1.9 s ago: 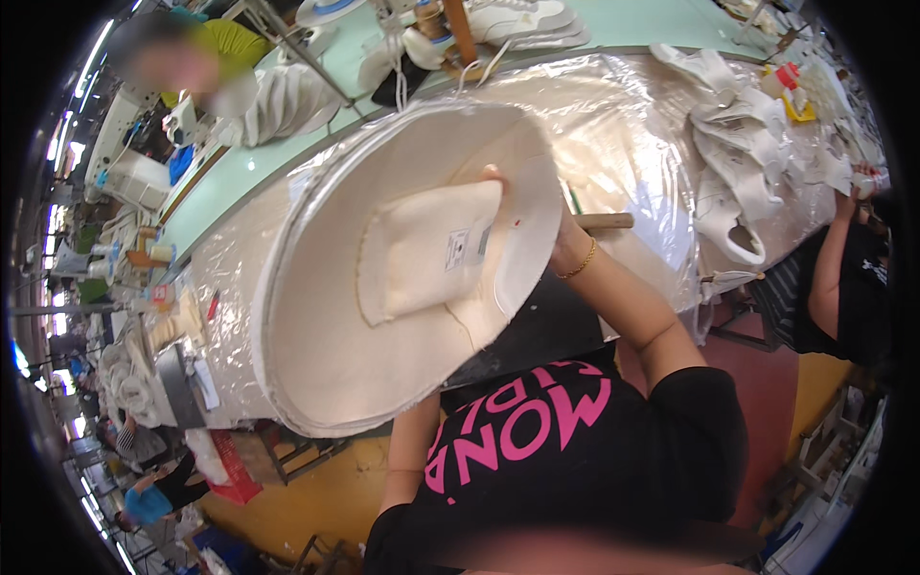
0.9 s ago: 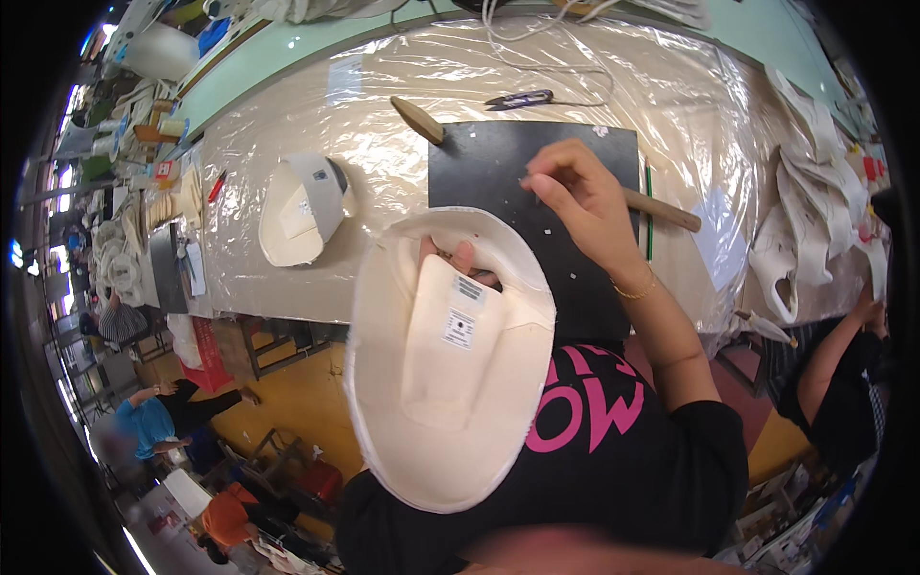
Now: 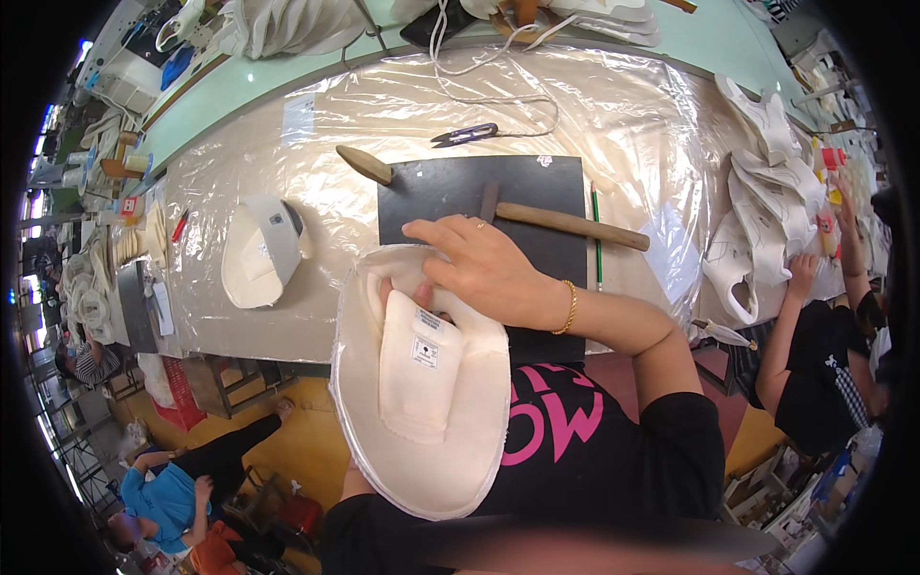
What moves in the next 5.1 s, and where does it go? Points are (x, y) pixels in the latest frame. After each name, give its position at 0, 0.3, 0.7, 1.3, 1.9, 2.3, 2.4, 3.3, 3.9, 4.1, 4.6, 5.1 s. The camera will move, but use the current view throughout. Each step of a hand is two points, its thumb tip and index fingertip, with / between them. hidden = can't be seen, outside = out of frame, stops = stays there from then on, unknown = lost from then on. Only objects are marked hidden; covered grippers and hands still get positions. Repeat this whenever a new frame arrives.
white shoe upper with labeled tongue: hidden hidden hidden hidden hidden hidden hidden hidden (463, 369) (479, 373) (435, 390) (433, 376)
sewing needle with thread: hidden hidden hidden hidden hidden hidden hidden (795, 272) (632, 164) (563, 164) (591, 113) (620, 54)
right hand: (445, 282)/(446, 271) (450, 265)/(458, 253) (548, 151)/(553, 150) (508, 60)/(509, 53) outside outside outside (781, 286)/(775, 276) (637, 175)/(622, 160) (593, 168)/(574, 161) (683, 33)/(668, 22) (650, 8)/(621, 4)

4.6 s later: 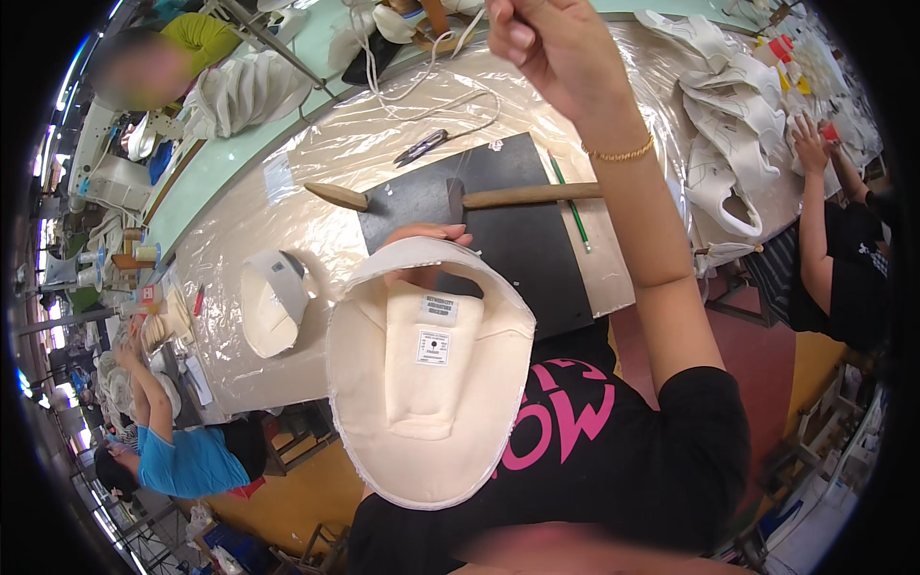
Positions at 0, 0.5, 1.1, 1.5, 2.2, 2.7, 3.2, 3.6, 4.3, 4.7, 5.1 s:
white shoe upper with labeled tongue: (428, 369) (429, 361) (448, 347) (442, 354) (442, 353) (447, 353) (446, 353) (437, 361) (459, 390) (437, 393) (429, 394)
sewing needle with thread: (475, 77) (472, 19) (297, 48) (273, 51) (267, 59) (242, 56) hidden hidden (450, 307) (428, 318) (420, 314)
left hand: (429, 277)/(447, 243) (418, 245)/(437, 222) (473, 228)/(469, 214) (464, 236)/(462, 216) (464, 229)/(462, 211) (474, 230)/(472, 210) (455, 232)/(468, 215) (434, 235)/(439, 223) (406, 299)/(412, 300) (377, 297)/(393, 302) (374, 301)/(390, 307)
right hand: outside outside (309, 24)/(283, 69) (281, 23)/(264, 73) (270, 50)/(262, 86) (250, 60)/(242, 94) outside/(261, 18) outside (466, 307)/(459, 299) (445, 321)/(439, 312) (444, 322)/(435, 314)

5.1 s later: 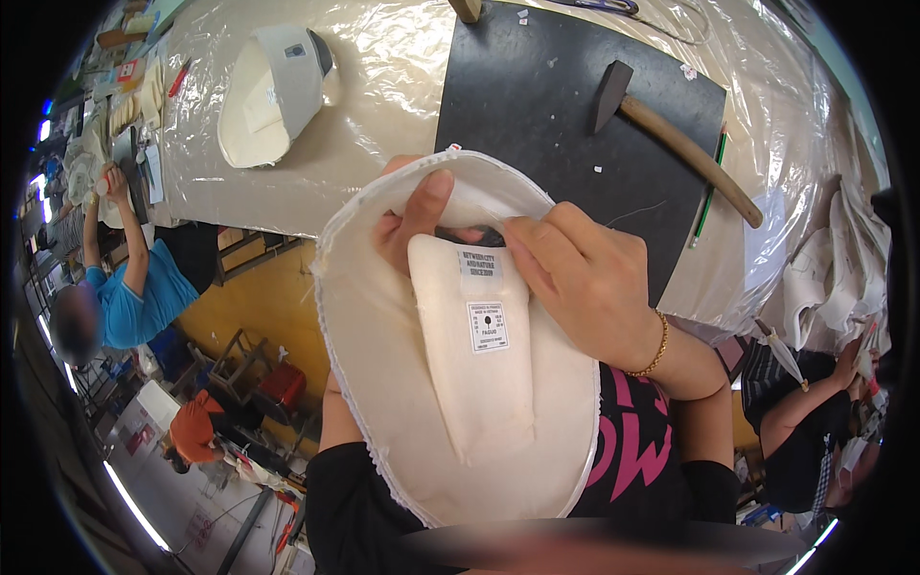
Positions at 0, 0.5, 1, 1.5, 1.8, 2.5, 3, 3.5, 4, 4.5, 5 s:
sewing needle with thread: (496, 216) (496, 214) (497, 214) (493, 209) (492, 208) (500, 214) (503, 210) (509, 213) (518, 220) stops
left hand: (441, 167)/(452, 179) (447, 161)/(454, 181) (446, 166)/(454, 182) (447, 173)/(455, 174) (458, 192)/(452, 173) (463, 205)/(461, 170) (473, 188)/(469, 166) (478, 196)/(476, 168) (488, 204)/(488, 168) (496, 205)/(486, 160) (487, 207)/(485, 164)
right hand: (523, 243)/(521, 230) (535, 257)/(529, 233) (523, 244)/(521, 229) (525, 240)/(517, 223) (527, 251)/(527, 227) (535, 263)/(539, 245) (513, 246)/(541, 254) (540, 256)/(530, 226) (547, 270)/(536, 231) (546, 260)/(546, 236) (556, 254)/(545, 231)

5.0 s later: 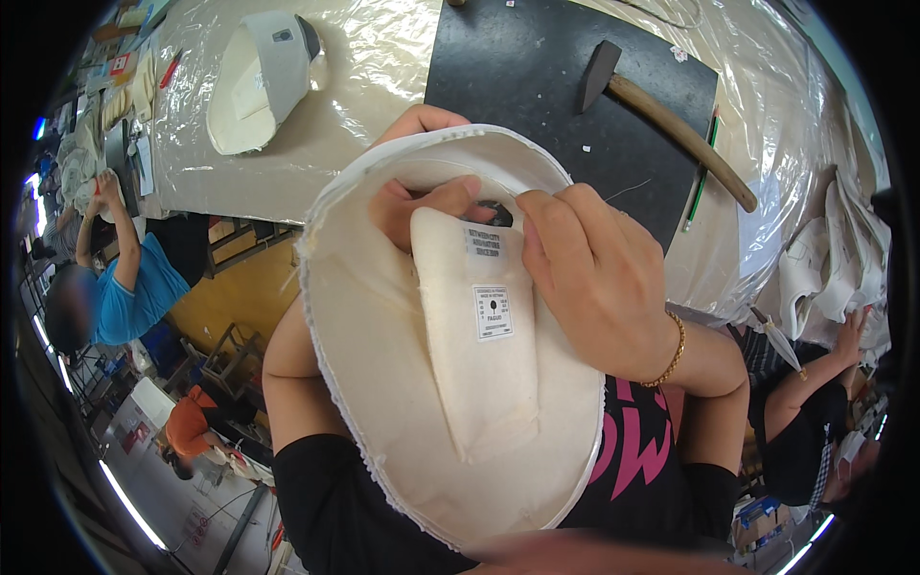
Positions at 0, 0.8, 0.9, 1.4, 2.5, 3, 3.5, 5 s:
right hand: (543, 231)/(531, 205) (540, 230)/(527, 203) (540, 230)/(527, 203) (539, 220)/(525, 194) (552, 218)/(542, 200) (542, 222)/(520, 188) stops

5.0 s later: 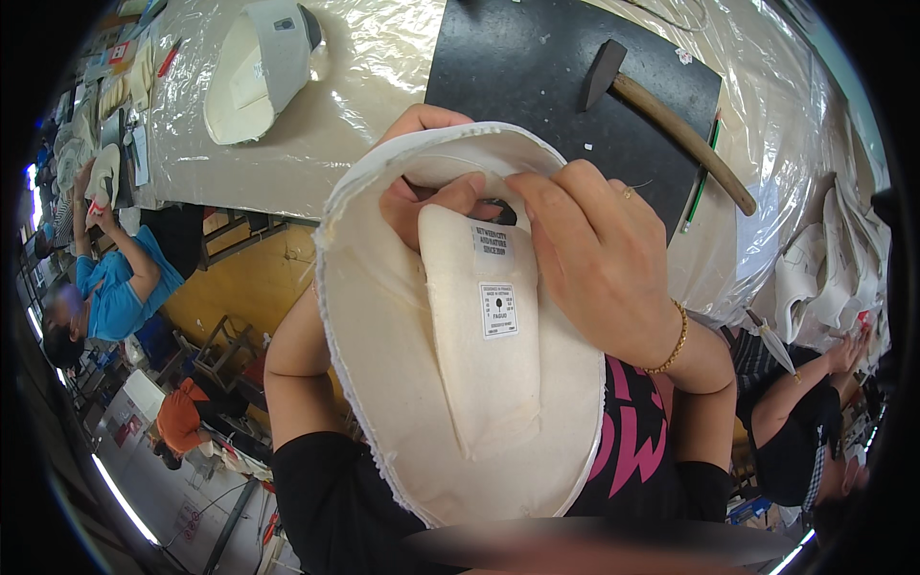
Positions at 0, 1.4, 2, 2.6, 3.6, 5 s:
sewing needle with thread: (500, 177) (509, 191) hidden hidden (516, 195) (519, 198)
left hand: (484, 175)/(473, 134) (488, 178)/(472, 153) (494, 191)/(479, 152) stops
right hand: (545, 211)/(522, 187) (549, 222)/(533, 199) (581, 161)/(572, 153) (568, 168)/(565, 157) (544, 224)/(535, 202) (555, 237)/(538, 207)

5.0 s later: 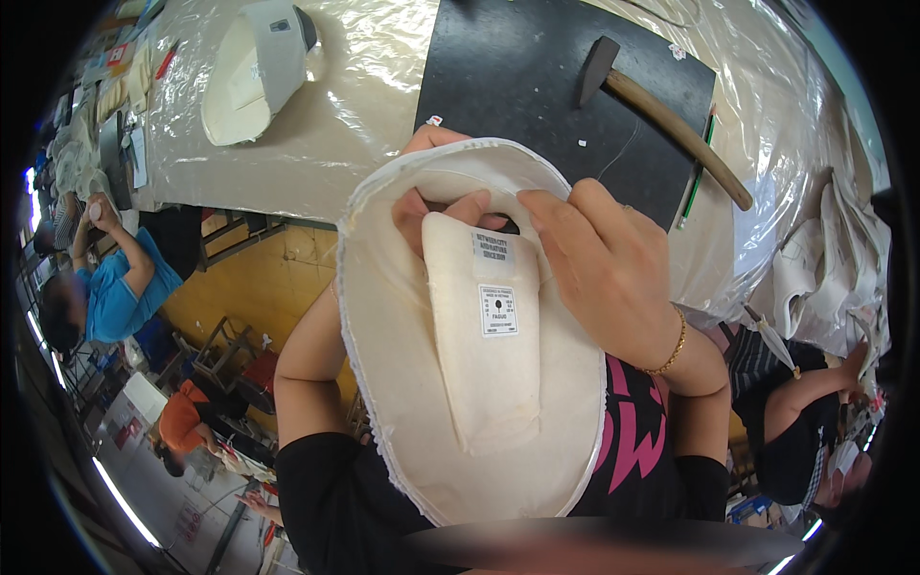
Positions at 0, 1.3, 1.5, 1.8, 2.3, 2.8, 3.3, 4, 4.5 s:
white shoe upper with labeled tongue: (474, 331) (468, 334) (465, 334) (464, 334) (465, 335) (467, 333) (494, 326) (536, 285) (506, 300)
left hand: (489, 192)/(472, 154) (481, 178)/(470, 143) (482, 184)/(465, 143) (482, 181)/(463, 139) (483, 183)/(461, 140) (471, 163)/(460, 141) (478, 154)/(466, 144) (492, 146)/(482, 140) (473, 152)/(466, 141)
right hand: (550, 233)/(532, 203) (552, 247)/(527, 193) (551, 242)/(527, 195) (549, 241)/(525, 193) (551, 243)/(524, 195) (546, 234)/(522, 190) (547, 228)/(524, 189) (545, 207)/(528, 183) (529, 212)/(520, 187)

